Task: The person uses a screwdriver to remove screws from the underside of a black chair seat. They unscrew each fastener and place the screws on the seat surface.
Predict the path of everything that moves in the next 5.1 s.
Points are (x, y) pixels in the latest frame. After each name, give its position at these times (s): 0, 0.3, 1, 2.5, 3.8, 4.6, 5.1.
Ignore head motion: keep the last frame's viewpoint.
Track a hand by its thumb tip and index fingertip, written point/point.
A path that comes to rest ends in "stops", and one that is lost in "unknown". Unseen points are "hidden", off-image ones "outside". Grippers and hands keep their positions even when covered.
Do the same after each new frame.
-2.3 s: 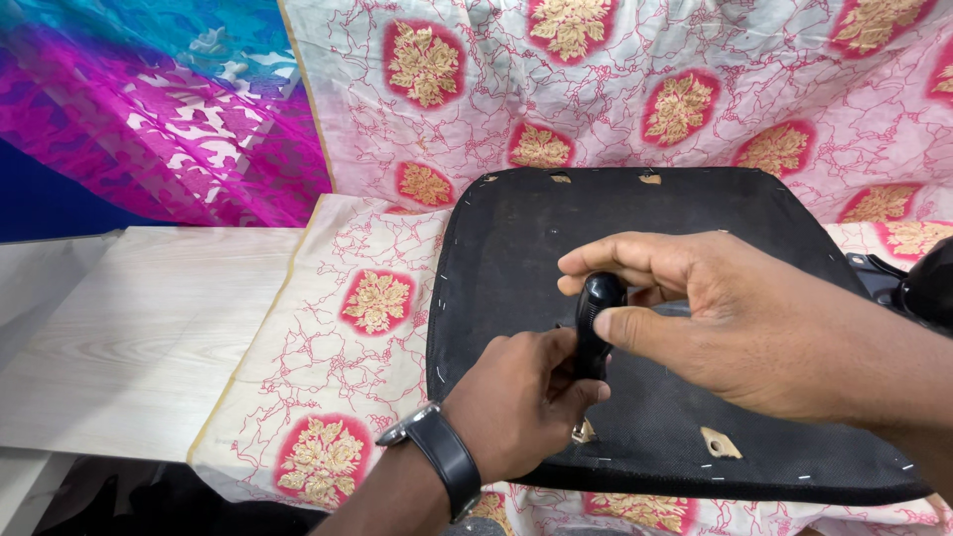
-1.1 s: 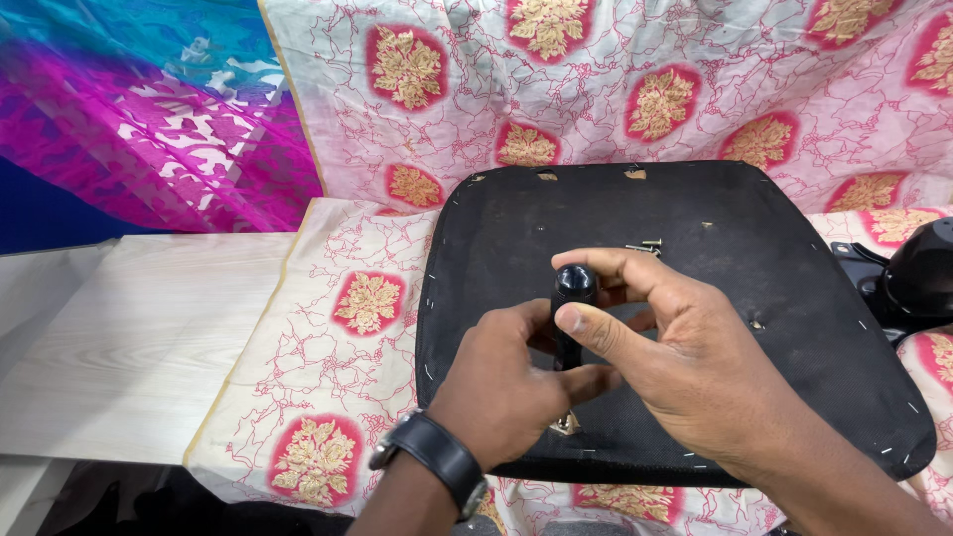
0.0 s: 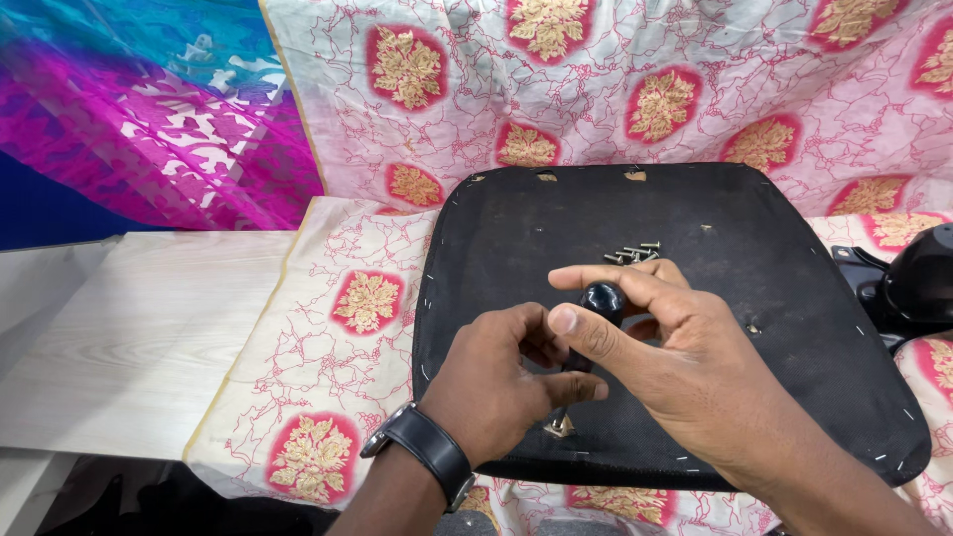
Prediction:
black-handled screwdriver: (581, 359) (576, 342) (589, 337) (570, 338) (559, 352) (568, 341) (577, 340)
left hand: (603, 394)/(562, 361) (583, 367)/(590, 352) (608, 376)/(594, 320) (582, 378)/(552, 364) (584, 383)/(578, 371) (590, 378)/(564, 356) (615, 363)/(539, 400)
right hand: (570, 324)/(562, 288) (592, 303)/(575, 266) (612, 294)/(594, 259) (581, 294)/(567, 254) (549, 314)/(541, 279) (561, 313)/(563, 272) (568, 305)/(560, 277)

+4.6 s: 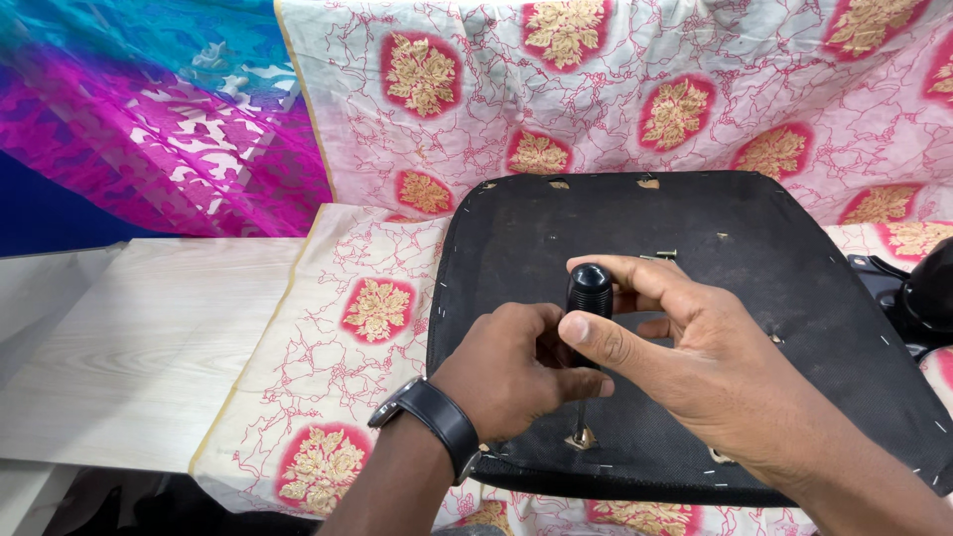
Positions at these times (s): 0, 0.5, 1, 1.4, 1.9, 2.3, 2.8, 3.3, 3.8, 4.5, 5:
black-handled screwdriver: (584, 353) (593, 352) (596, 354) (595, 353) (587, 353) (589, 355) (587, 353) (599, 362) (596, 363) (596, 369) (589, 365)
left hand: (606, 390)/(579, 368) (632, 375)/(554, 412) (620, 398)/(558, 403) (609, 391)/(580, 378) (600, 425)/(609, 386) (572, 443)/(570, 444) (605, 424)/(603, 384) (629, 408)/(590, 374) (613, 396)/(567, 372) (594, 450)/(579, 417) (576, 453)/(571, 449)
right hand: (579, 324)/(577, 282) (586, 316)/(575, 288) (593, 315)/(585, 282) (592, 314)/(587, 276) (594, 324)/(584, 274) (585, 304)/(579, 309) (591, 323)/(578, 286) (591, 332)/(593, 300) (585, 330)/(593, 293) (577, 338)/(571, 294) (572, 333)/(565, 285)

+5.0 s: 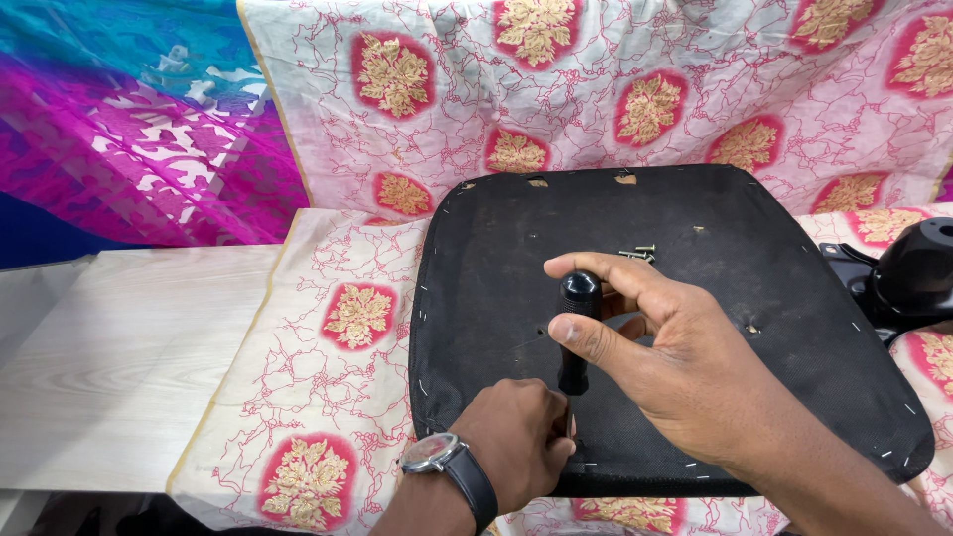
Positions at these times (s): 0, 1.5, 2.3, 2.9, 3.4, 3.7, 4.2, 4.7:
left hand: (565, 449)/(559, 446) (572, 438)/(556, 444) (574, 446)/(548, 434) (598, 379)/(553, 356) (586, 371)/(561, 347) (600, 391)/(570, 335) (605, 394)/(555, 372) (568, 447)/(558, 445)
right hand: (556, 331)/(547, 283) (550, 315)/(553, 283) (553, 329)/(550, 285) (557, 303)/(566, 278) (557, 310)/(556, 276) (553, 317)/(555, 274) (557, 309)/(554, 275) (560, 310)/(557, 273)

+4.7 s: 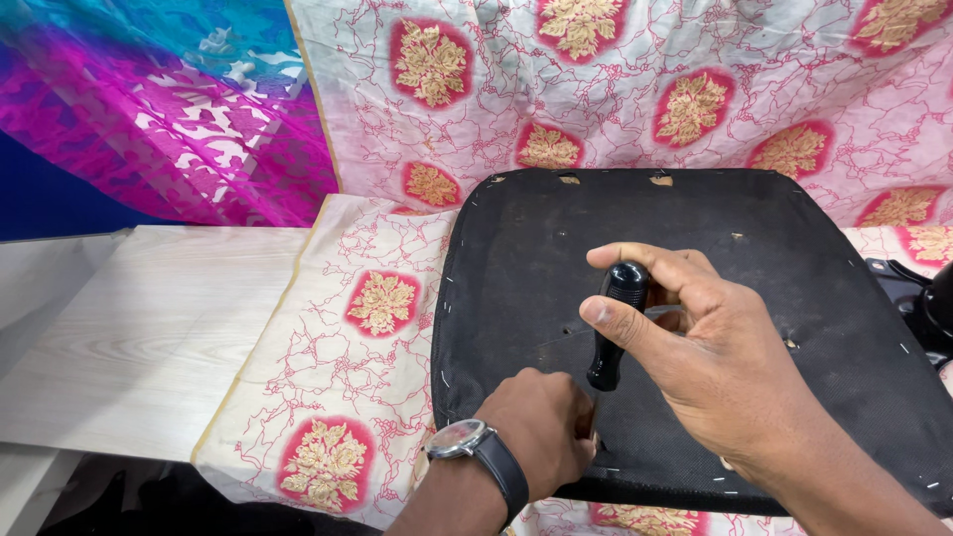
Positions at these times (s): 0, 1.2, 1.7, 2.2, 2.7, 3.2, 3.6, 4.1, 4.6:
black-handled screwdriver: (608, 353) (585, 364) (618, 358) (598, 351) (611, 365) (618, 359) (614, 361) (607, 363) (610, 377)
left hand: (589, 449)/(578, 446) (625, 449)/(605, 398) (636, 397)/(591, 373) (628, 386)/(598, 354) (603, 445)/(580, 379) (587, 450)/(594, 448) (588, 451)/(585, 449) (594, 446)/(586, 449) (597, 449)/(579, 445)
right hand: (592, 310)/(589, 271) (583, 334)/(574, 281) (606, 322)/(607, 281) (607, 328)/(605, 285) (603, 331)/(596, 284) (602, 325)/(596, 272) (599, 326)/(590, 274) (589, 332)/(584, 274) (579, 344)/(591, 323)

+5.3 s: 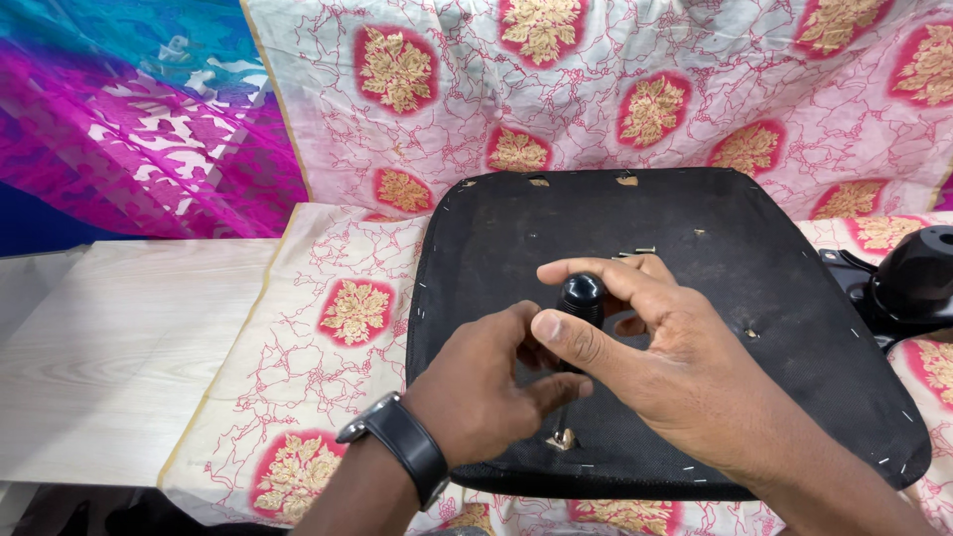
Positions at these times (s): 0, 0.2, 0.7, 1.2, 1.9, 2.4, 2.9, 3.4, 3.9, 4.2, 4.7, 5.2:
black-handled screwdriver: (569, 365) (579, 360) (576, 358) (572, 352) (578, 352) (570, 361) (572, 370) (574, 367) (575, 364) (589, 344) (585, 354) (587, 338)
left hand: (584, 390)/(554, 354) (602, 401)/(555, 358) (599, 395)/(556, 361) (587, 389)/(575, 377) (598, 380)/(585, 361) (575, 390)/(575, 378) (606, 407)/(596, 350) (597, 405)/(572, 361) (563, 407)/(560, 382) (514, 425)/(528, 398) (554, 441)/(547, 440) (566, 446)/(546, 426)
right hand: (549, 331)/(547, 287) (563, 328)/(562, 282) (551, 322)/(556, 281) (568, 319)/(558, 275) (585, 326)/(569, 278) (578, 339)/(563, 286) (566, 341)/(556, 283) (580, 348)/(570, 298) (563, 349)/(561, 310) (584, 336)/(579, 299) (575, 341)/(574, 298) (583, 315)/(579, 289)

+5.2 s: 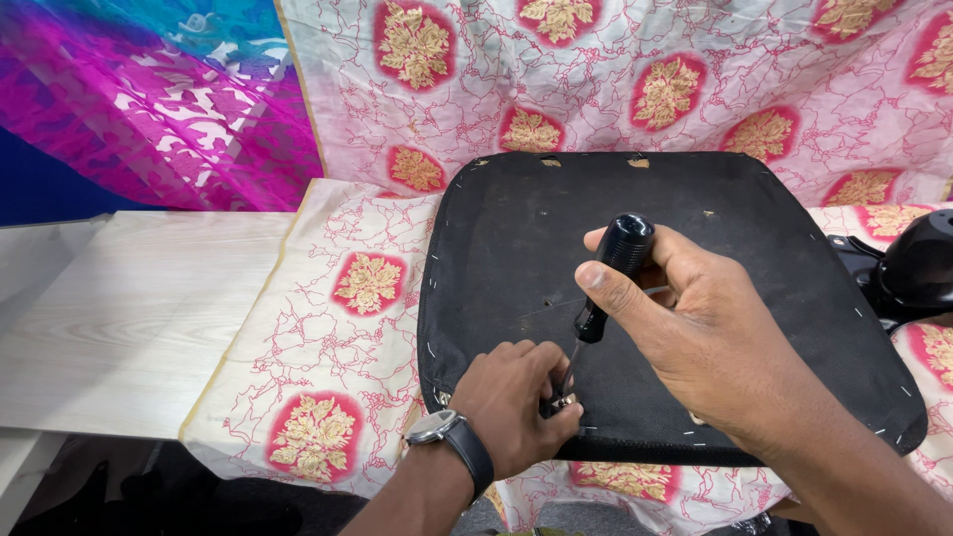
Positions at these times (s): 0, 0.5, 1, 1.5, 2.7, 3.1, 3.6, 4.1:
black-handled screwdriver: (599, 304) (602, 303) (610, 301) (613, 298) (621, 268) (641, 246) (705, 192) (712, 183)
small silver screw: (563, 402) (560, 403) (565, 401) (566, 396) (560, 359) (583, 333) (630, 279) (641, 283)
left hand: (572, 412)/(554, 394) (573, 406)/(547, 410) (569, 412)/(557, 415) (569, 422)/(545, 408) (566, 399)/(541, 352) (564, 367)/(543, 329) (602, 325)/(588, 294) (582, 318)/(587, 290)
right hand: (596, 280)/(592, 258) (597, 270)/(590, 255) (605, 262)/(596, 252) (609, 264)/(603, 256) (620, 238)/(616, 224) (649, 225)/(651, 199) (716, 166)/(728, 158) (719, 155)/(725, 149)

